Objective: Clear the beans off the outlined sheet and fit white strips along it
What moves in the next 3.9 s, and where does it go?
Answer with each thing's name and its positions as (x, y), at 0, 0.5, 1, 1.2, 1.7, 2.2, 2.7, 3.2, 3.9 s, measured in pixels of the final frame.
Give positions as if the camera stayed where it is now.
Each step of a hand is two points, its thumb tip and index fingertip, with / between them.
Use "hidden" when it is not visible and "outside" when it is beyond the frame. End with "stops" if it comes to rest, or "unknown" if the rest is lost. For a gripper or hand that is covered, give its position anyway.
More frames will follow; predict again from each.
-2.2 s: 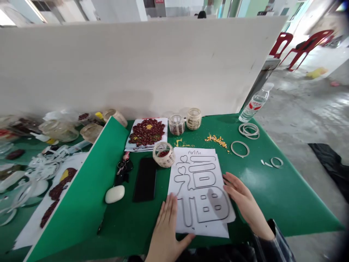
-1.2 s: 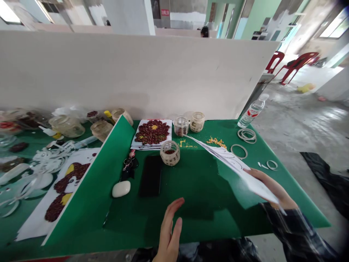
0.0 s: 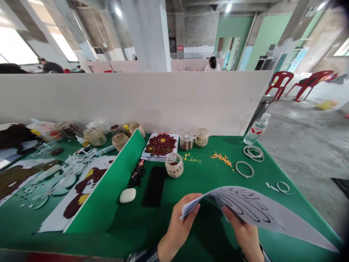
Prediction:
stack of white sheets with black outlines: (245, 208) (227, 209) (208, 193) (213, 199) (213, 203) (213, 207) stops
left hand: (196, 207)/(199, 198) (194, 203)/(196, 196) (194, 215)/(196, 207) (191, 208)/(198, 208) (192, 182)/(194, 183) (197, 179)/(196, 177) (193, 179)/(193, 178) (194, 180)/(195, 177) (180, 173)/(174, 177)
right hand: (224, 208)/(224, 202) (219, 205)/(217, 201) (230, 219)/(227, 222) (236, 226)/(232, 229) (239, 231)/(234, 238) (240, 240)/(235, 246) (236, 239)/(233, 242) (234, 231)/(235, 242) (234, 230)/(234, 244)

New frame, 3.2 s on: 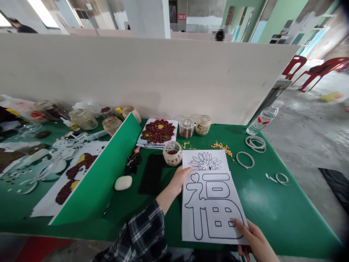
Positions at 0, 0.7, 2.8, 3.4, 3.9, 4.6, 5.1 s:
stack of white sheets with black outlines: (210, 194) (209, 195) hidden (202, 193) stops
patterned glass jar with red beans: (173, 154) (173, 155) (226, 129) stops
thin roll of white tape: (245, 159) (245, 159) (245, 159) (245, 159) (245, 161) (196, 170) (192, 171)
left hand: (194, 170)/(194, 166) (179, 163)/(172, 166) (230, 149)/(223, 138) (195, 208)/(197, 180) (198, 203)/(199, 180) (201, 182)/(201, 184) (199, 182)/(199, 184)

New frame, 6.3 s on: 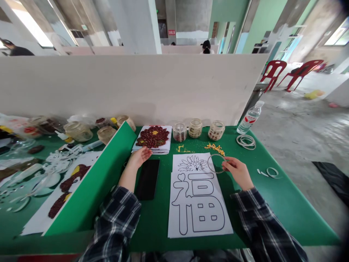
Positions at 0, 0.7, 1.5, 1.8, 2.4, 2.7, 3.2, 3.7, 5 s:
thin roll of white tape: (217, 163) (204, 185) (198, 182) (198, 178) (196, 177) (192, 175) (182, 165) (180, 167) (180, 168)
left hand: (147, 148)/(148, 149) (203, 172)/(203, 184) (194, 169)/(192, 167) (210, 190)/(205, 186) (204, 185)/(203, 187) (202, 179)/(200, 184) (192, 169)/(187, 172) (188, 172)/(184, 176) (188, 172)/(186, 175)
right hand: (223, 162)/(223, 159) (206, 176)/(205, 176) (206, 176)/(204, 176) (206, 175)/(204, 173) (206, 175)/(206, 174) (206, 173)/(206, 174) (212, 167)/(212, 170) (212, 169)/(213, 172) (214, 173)/(214, 176)

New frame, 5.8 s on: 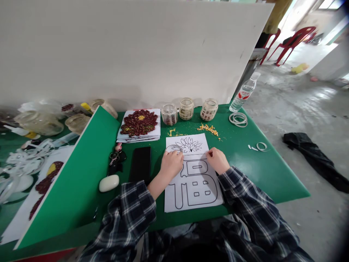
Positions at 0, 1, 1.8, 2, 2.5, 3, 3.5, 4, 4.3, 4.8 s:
left hand: (183, 156)/(181, 158) (183, 155)/(181, 159) (183, 154)/(181, 158) (184, 154)/(180, 158) (184, 155)/(180, 159) (181, 157)/(179, 159) (182, 157)/(179, 159) (179, 159)/(180, 160) (179, 164)/(178, 166) (173, 156)/(172, 157)
right hand: (209, 154)/(208, 155) (210, 152)/(209, 153) (201, 155)/(199, 156) (197, 155)/(197, 156) (186, 157)/(195, 154) (185, 157)/(191, 159) (184, 157)/(189, 158) unknown

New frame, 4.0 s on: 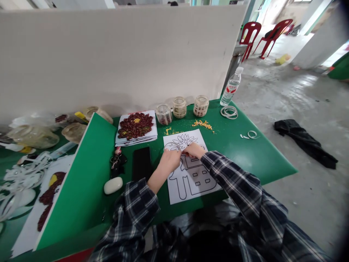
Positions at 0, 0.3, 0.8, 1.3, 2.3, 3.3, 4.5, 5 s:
thin roll of white tape: (172, 151) (172, 154) (168, 152) (168, 150) (174, 150) (166, 153) (165, 157) (165, 157)
left hand: (178, 155)/(179, 156) (178, 159)/(178, 162) (172, 152)/(171, 154) (179, 152)/(177, 154) (178, 155)/(181, 155) (172, 153)/(171, 159) (174, 158)/(174, 162) (174, 159)/(174, 162)

